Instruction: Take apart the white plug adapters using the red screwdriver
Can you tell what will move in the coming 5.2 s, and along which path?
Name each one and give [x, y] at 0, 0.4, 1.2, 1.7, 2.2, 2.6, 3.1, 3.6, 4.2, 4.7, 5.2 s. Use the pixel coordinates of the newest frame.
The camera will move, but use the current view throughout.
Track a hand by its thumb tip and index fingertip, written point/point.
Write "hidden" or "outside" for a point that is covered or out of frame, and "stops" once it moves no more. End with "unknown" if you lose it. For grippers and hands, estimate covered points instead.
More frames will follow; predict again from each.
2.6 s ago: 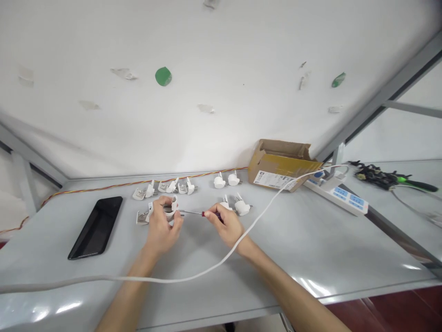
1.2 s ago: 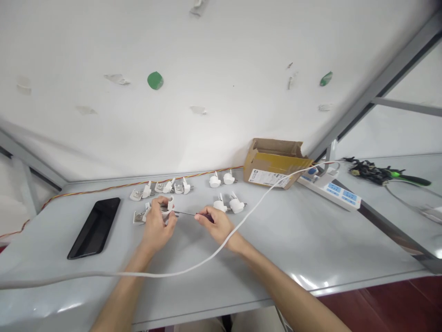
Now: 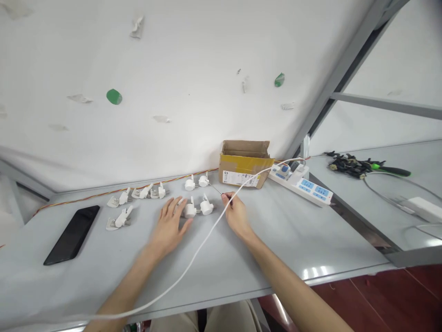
red-handled screwdriver: [223, 196] [221, 196] [208, 208] [197, 230] [195, 232] [204, 234] stops
white plug adapter: [183, 211] [199, 209] [181, 205] stops
white plug adapter pin base: [162, 191] [162, 191] [162, 191] [162, 193] [163, 206] [166, 209] [165, 212] [167, 208] [167, 208] [164, 210] [163, 212]
white plug adapter cover: [154, 192] [154, 192] hidden hidden [156, 199] [156, 200] [157, 202] [153, 204] [150, 206] [153, 210] [150, 211]
left hand: [188, 217]/[187, 200] [197, 215]/[201, 201] [168, 199]/[161, 186] [167, 201]/[166, 193] [164, 218]/[167, 207] [157, 205]/[152, 197] [157, 205]/[154, 201] [152, 210]/[151, 201] [151, 209]/[155, 200] [157, 207]/[162, 206] [159, 207]/[160, 206]
right hand: [224, 195]/[222, 197] [222, 197]/[219, 198] [210, 211]/[208, 210] [200, 232]/[200, 232] [198, 234]/[200, 232] [182, 227]/[180, 214] [160, 218]/[162, 207] [164, 218]/[166, 205] [164, 218]/[166, 204] [161, 221]/[163, 207] [161, 223]/[160, 209]

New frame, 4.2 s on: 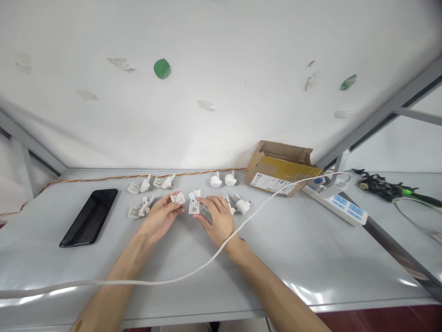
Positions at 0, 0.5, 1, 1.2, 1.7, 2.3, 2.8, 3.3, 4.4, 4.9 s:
white plug adapter cover: [178, 198] [182, 204] [178, 205] [178, 204] [177, 206] [183, 205] [189, 207] [192, 206] stops
left hand: [181, 202]/[183, 194] [189, 202]/[190, 201] [190, 202]/[188, 200] [189, 202]/[187, 199] [177, 197]/[183, 194] [187, 205]/[187, 197] [196, 210]/[189, 199] [197, 212]/[191, 200] [192, 213]/[196, 195] [190, 214]/[194, 197]

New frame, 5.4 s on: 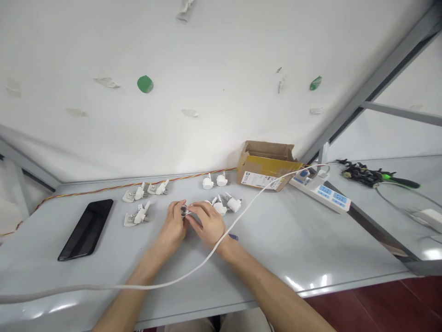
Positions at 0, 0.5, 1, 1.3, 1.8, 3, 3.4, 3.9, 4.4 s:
red-handled screwdriver: [233, 237] [233, 237] [233, 237] [233, 237] [233, 237] [195, 210] [196, 210] [198, 208] [202, 206]
white plug adapter pin base: [186, 210] [184, 213] [186, 212] [187, 212] [186, 209] [161, 198] [165, 203] [170, 205] [179, 213]
white plug adapter cover: [183, 211] [181, 213] [182, 214] [183, 213] [180, 211] [159, 205] [162, 207] [166, 210] [176, 218]
left hand: [182, 217]/[185, 202] [179, 217]/[185, 207] [180, 217]/[187, 208] [182, 215]/[186, 206] [184, 212]/[183, 209] [160, 197]/[160, 199] [162, 197]/[165, 198] [165, 197]/[172, 199] [177, 203]/[183, 209]
right hand: [189, 216]/[186, 209] [190, 217]/[187, 212] [190, 216]/[189, 212] [191, 214]/[190, 210] [211, 217]/[209, 212] [200, 207]/[202, 200] [197, 212]/[199, 202] [205, 206]/[208, 197] [214, 202]/[214, 193]

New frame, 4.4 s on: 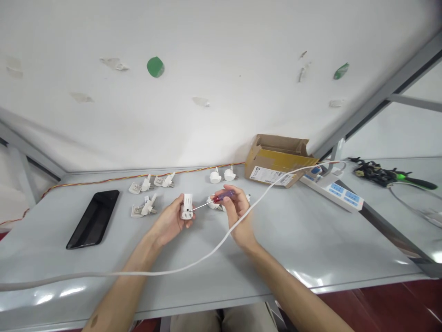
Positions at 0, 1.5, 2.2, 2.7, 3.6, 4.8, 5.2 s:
red-handled screwdriver: [215, 200] [209, 204] [202, 216] [202, 211] [203, 214] stops
white plug adapter pin base: [188, 207] [187, 208] [180, 201] stops
white plug adapter cover: [184, 211] [183, 213] [176, 205] [172, 201] stops
left hand: [186, 196]/[191, 203] [187, 196]/[192, 205] [178, 193]/[180, 198] [171, 197]/[175, 194] [181, 203]/[175, 191] [182, 203]/[177, 196] [181, 203]/[176, 195]
right hand: [227, 196]/[225, 187] [219, 207]/[220, 195] [204, 221]/[199, 218] [205, 215]/[203, 213] stops

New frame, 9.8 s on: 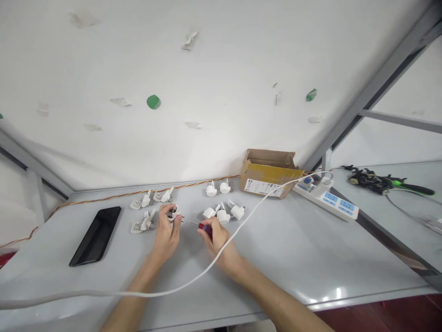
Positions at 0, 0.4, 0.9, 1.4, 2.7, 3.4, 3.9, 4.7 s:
right hand: [202, 230]/[203, 225] [203, 227]/[202, 232] [200, 230]/[201, 234] [199, 231]/[201, 230] [202, 228]/[201, 226] stops

